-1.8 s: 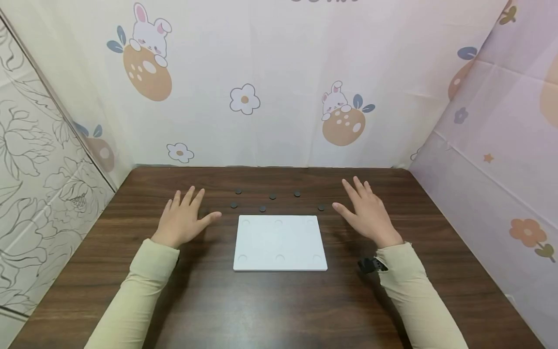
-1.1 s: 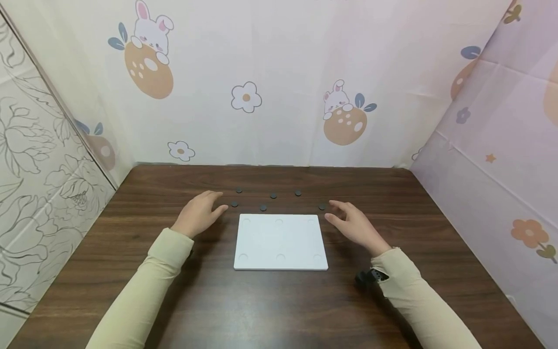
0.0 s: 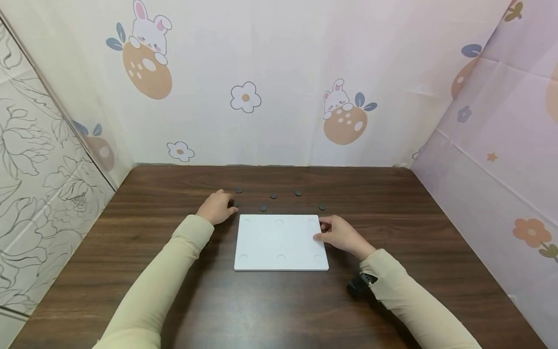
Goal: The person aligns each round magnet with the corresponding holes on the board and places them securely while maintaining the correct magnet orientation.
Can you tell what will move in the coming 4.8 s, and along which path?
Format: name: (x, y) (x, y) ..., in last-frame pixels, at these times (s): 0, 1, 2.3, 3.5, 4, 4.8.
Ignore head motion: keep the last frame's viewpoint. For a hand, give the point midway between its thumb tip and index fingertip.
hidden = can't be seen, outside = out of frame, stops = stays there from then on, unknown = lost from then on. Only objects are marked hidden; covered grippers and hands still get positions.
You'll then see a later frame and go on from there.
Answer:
round black magnet: (235, 205) (234, 204) (229, 213) (239, 221) (243, 224) (246, 222)
left hand: (243, 206) (244, 206) (235, 213) (247, 223) (251, 227) (254, 224)

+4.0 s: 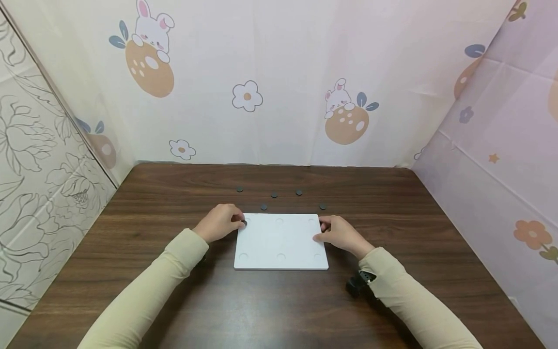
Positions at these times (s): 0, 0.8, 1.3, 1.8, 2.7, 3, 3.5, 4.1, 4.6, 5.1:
left hand: (252, 225) (255, 222) (255, 222) (255, 222) (256, 221) (257, 215) (254, 196) (250, 186) (248, 186) (247, 189)

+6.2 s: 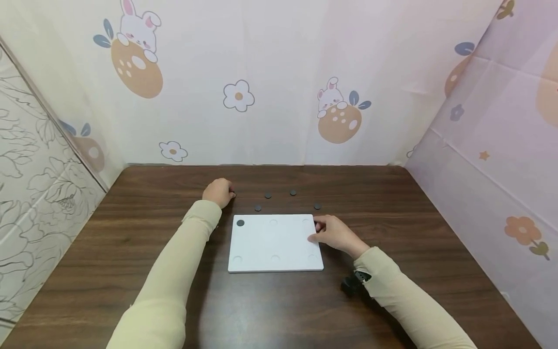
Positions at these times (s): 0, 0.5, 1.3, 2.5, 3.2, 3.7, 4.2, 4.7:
round black magnet: (234, 194) (235, 201) (239, 212) (240, 250) (238, 258) stops
left hand: (241, 194) (241, 199) (248, 214) (248, 253) (245, 261) stops

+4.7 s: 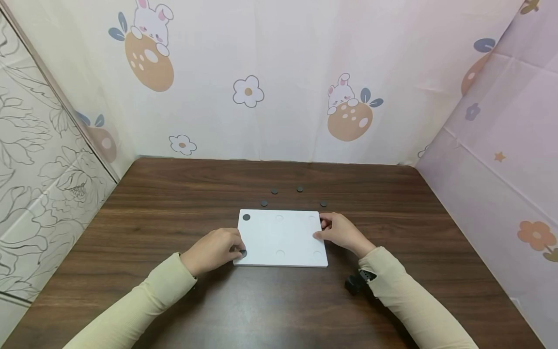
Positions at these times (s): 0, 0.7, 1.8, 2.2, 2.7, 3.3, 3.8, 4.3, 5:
left hand: (250, 257) (250, 257) (260, 225) (267, 202) (272, 196) (273, 199) (274, 205) stops

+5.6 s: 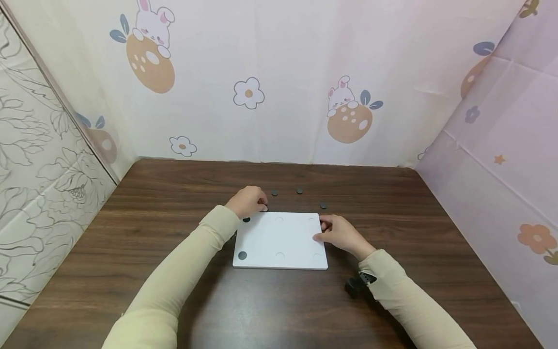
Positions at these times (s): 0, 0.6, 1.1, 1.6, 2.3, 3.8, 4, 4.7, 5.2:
round black magnet: (265, 208) (274, 214) (280, 218) stops
left hand: (275, 209) (282, 215) (289, 220) (289, 222) (289, 224) (290, 225) (290, 221) (290, 191) (287, 193)

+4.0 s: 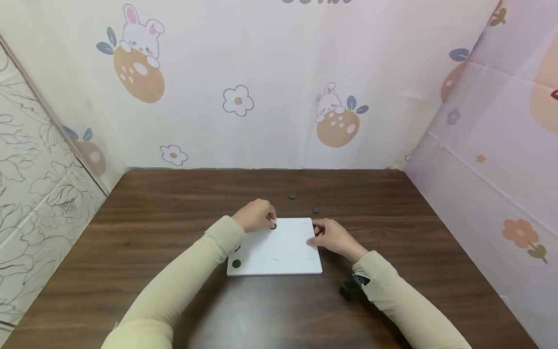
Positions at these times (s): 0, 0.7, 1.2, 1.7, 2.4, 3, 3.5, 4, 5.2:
round black magnet: (268, 199) (268, 199) (268, 199) (266, 198) (268, 202) (271, 210) (273, 221) (272, 235) (273, 260)
left hand: (282, 225) (281, 195) (278, 197) (275, 200) (276, 203) (278, 209) (281, 224) (279, 238) (280, 263)

